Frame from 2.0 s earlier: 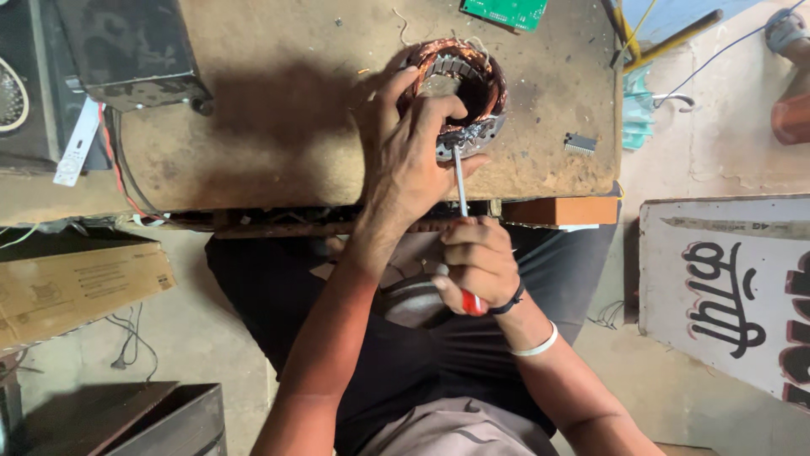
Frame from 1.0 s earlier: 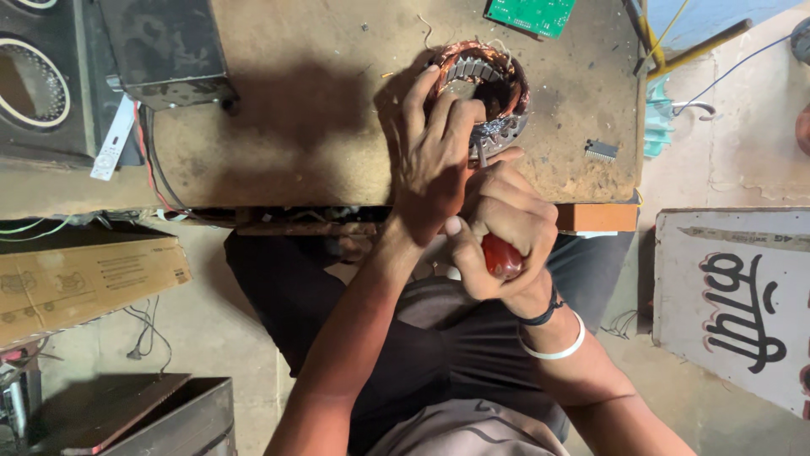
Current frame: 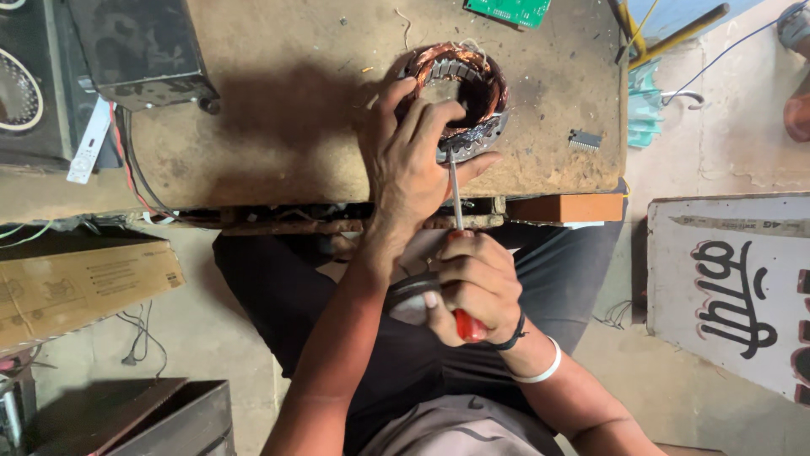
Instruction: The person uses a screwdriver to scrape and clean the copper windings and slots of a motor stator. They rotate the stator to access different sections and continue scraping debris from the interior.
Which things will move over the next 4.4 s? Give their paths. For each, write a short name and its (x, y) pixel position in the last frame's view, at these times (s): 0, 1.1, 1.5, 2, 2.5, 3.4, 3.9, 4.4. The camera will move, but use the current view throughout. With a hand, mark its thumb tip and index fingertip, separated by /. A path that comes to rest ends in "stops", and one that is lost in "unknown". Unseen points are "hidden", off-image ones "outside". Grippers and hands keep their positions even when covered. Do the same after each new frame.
motor stator with copper windings: (453, 99) (457, 90) (458, 84) (455, 85) (452, 86) (452, 95) (452, 90) (448, 82)
red-handled screwdriver: (461, 238) (450, 223) (455, 217) (480, 201) (517, 175) (485, 201) (516, 165) (484, 171)
left hand: (497, 157)/(458, 116) (488, 159)/(466, 123) (486, 153)/(466, 120) (498, 142)/(466, 110) (494, 147)/(457, 113) (501, 138)/(450, 123) (494, 137)/(451, 119) (462, 121)/(438, 118)
right hand: (428, 286)/(451, 297) (410, 257)/(428, 267) (419, 252)/(439, 261) (450, 247)/(478, 253) (495, 206)/(531, 217) (455, 222)/(483, 237) (488, 175)/(502, 193) (444, 172)/(470, 179)

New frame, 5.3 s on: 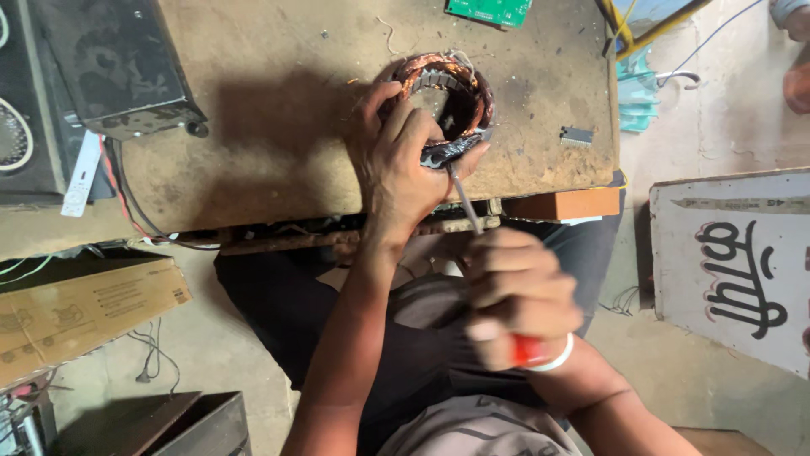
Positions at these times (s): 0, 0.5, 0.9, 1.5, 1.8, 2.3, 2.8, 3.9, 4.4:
motor stator with copper windings: (438, 108) (438, 108) (438, 109) (437, 108) (434, 109) (435, 109) (445, 111) (424, 118) (432, 120)
red-handled screwdriver: (486, 248) (590, 198) (573, 179) (538, 208) (526, 213) (521, 215) (542, 202) (524, 215) (525, 219)
left hand: (484, 145)/(434, 139) (488, 157)/(436, 140) (485, 157)/(434, 139) (471, 158)/(432, 143) (470, 159)/(434, 141) (468, 160)/(431, 143) (479, 161)/(442, 142) (449, 168)/(411, 145) (458, 163)/(423, 144)
right hand: (469, 324)/(495, 320) (769, 244)/(659, 240) (723, 193)/(637, 209) (632, 270)/(565, 247) (578, 273)/(542, 258) (554, 262)/(541, 252) (595, 237)/(559, 236) (512, 243)/(507, 249) (514, 246)/(510, 251)

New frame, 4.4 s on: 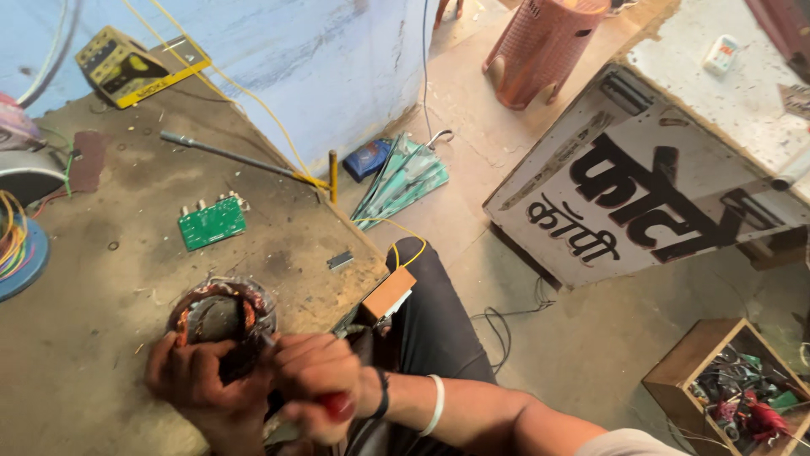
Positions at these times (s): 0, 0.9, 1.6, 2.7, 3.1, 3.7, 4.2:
red-handled screwdriver: (301, 370) (305, 364) (321, 343) (311, 369) (316, 366) (319, 358) (310, 385)
left hand: (265, 344)/(231, 349) (278, 345)/(236, 333) (282, 343)/(240, 338) (286, 348)/(251, 344) (283, 342)/(243, 342) (280, 342)/(245, 337) (281, 338)/(242, 332)
right hand: (295, 402)/(315, 396) (298, 392)/(314, 389) (349, 354)/(341, 338) (310, 378)/(330, 382) (317, 374)/(337, 384) (323, 367)/(319, 369) (323, 382)/(316, 410)

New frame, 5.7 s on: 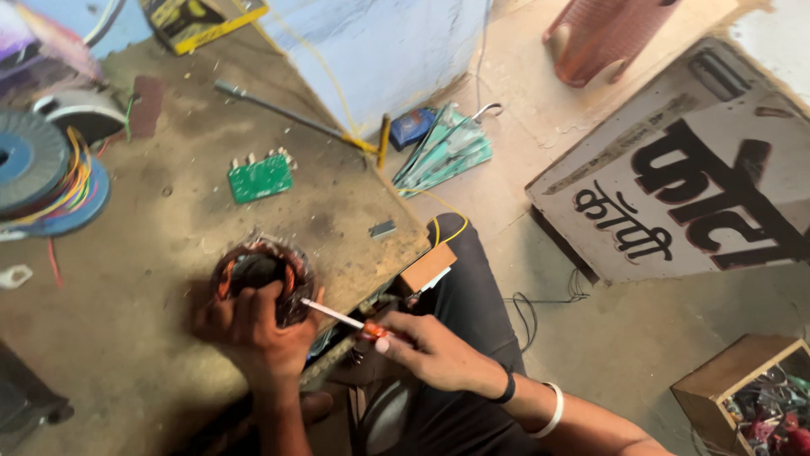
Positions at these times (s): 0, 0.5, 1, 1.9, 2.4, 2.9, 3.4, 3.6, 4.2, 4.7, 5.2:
red-handled screwdriver: (372, 331) (382, 338) (378, 357) (318, 337) (314, 336) (325, 331) (333, 332) (336, 330) (340, 352) (336, 351) (329, 349)
left hand: (320, 286)/(284, 290) (319, 286)/(286, 286) (321, 286)/(288, 285) (312, 298)/(283, 295) (310, 298)/(276, 289) (311, 285)/(277, 281) (316, 285)/(282, 287) (318, 291)/(285, 286) (317, 291)/(281, 286) (318, 296)/(274, 304) (318, 298)/(282, 278)
right hand: (379, 342)/(372, 341) (388, 348)/(384, 358) (399, 351)/(383, 383) (321, 347)/(319, 357) (321, 349)/(318, 352) (322, 341)/(327, 348) (322, 344)/(330, 331) (324, 338)/(332, 335) (341, 344)/(342, 378) (337, 348)/(343, 375) (336, 335)/(322, 367)

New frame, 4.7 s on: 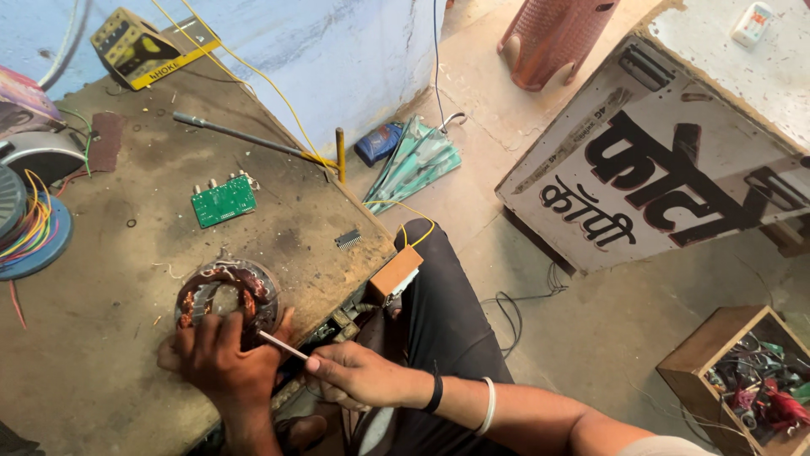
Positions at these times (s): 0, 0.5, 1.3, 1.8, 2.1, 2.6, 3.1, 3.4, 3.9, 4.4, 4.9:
red-handled screwdriver: (314, 362) (304, 359) (337, 388) (334, 381) (321, 370) (320, 370) (325, 361) (350, 361) (382, 269) (283, 261) (305, 260)
left hand: (291, 309)/(248, 322) (290, 311)/(252, 295) (294, 308)/(254, 295) (295, 305)/(254, 294) (295, 306)/(254, 293) (298, 304)/(254, 292) (300, 303)/(254, 293) (298, 304)/(256, 296) (296, 303)/(256, 297) (288, 304)/(248, 309) (290, 308)/(246, 310)
right hand: (314, 359)/(323, 385) (309, 345)/(297, 377) (346, 368)/(330, 406) (343, 363)/(329, 400) (333, 351)/(318, 388) (329, 355)/(316, 391) (329, 355)/(322, 381) (356, 366)/(340, 355) (386, 276)/(371, 248) (275, 275)/(282, 265) (296, 280)/(296, 278)

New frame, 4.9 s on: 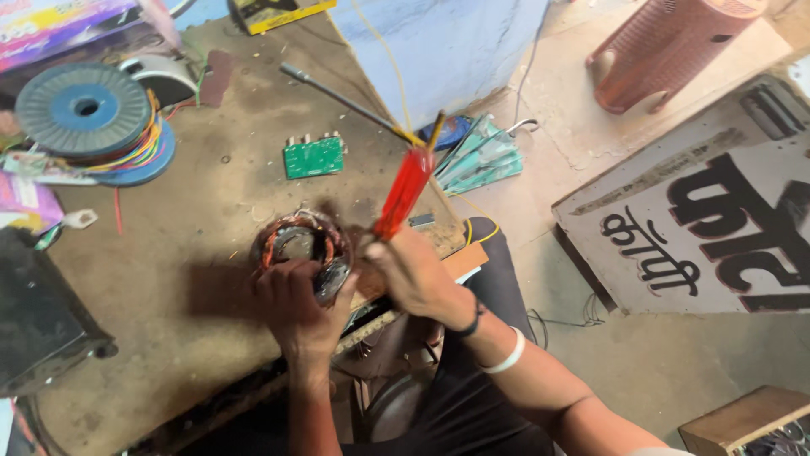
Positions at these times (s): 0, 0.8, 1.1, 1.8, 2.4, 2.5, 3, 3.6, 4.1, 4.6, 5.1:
motor stator with copper windings: (302, 256) (302, 258) (300, 259) (302, 257) (300, 257) (299, 260) (296, 251) (301, 250) (301, 260) (299, 259) (261, 254)
red-handled screwdriver: (383, 232) (373, 227) (362, 250) (422, 232) (359, 219) (336, 234) (345, 217) (343, 220) (344, 227) (328, 244) (327, 242)
left hand: (354, 274)/(317, 266) (357, 273)/(319, 263) (359, 274)/(322, 263) (360, 273)/(323, 265) (351, 275)/(324, 246) (352, 269)/(324, 246) (341, 249)/(320, 259) (346, 243)/(327, 268) (278, 288)/(234, 264) (269, 260)/(255, 252) (246, 262)/(220, 256)
right hand: (373, 249)/(370, 247) (386, 245)/(390, 254) (367, 265)/(384, 262) (413, 242)/(401, 252) (365, 232)/(362, 234) (348, 246)/(359, 249) (352, 235)/(361, 239) (352, 235)/(364, 243) (349, 246)/(361, 244) (330, 292)/(354, 262) (329, 277)/(350, 253)

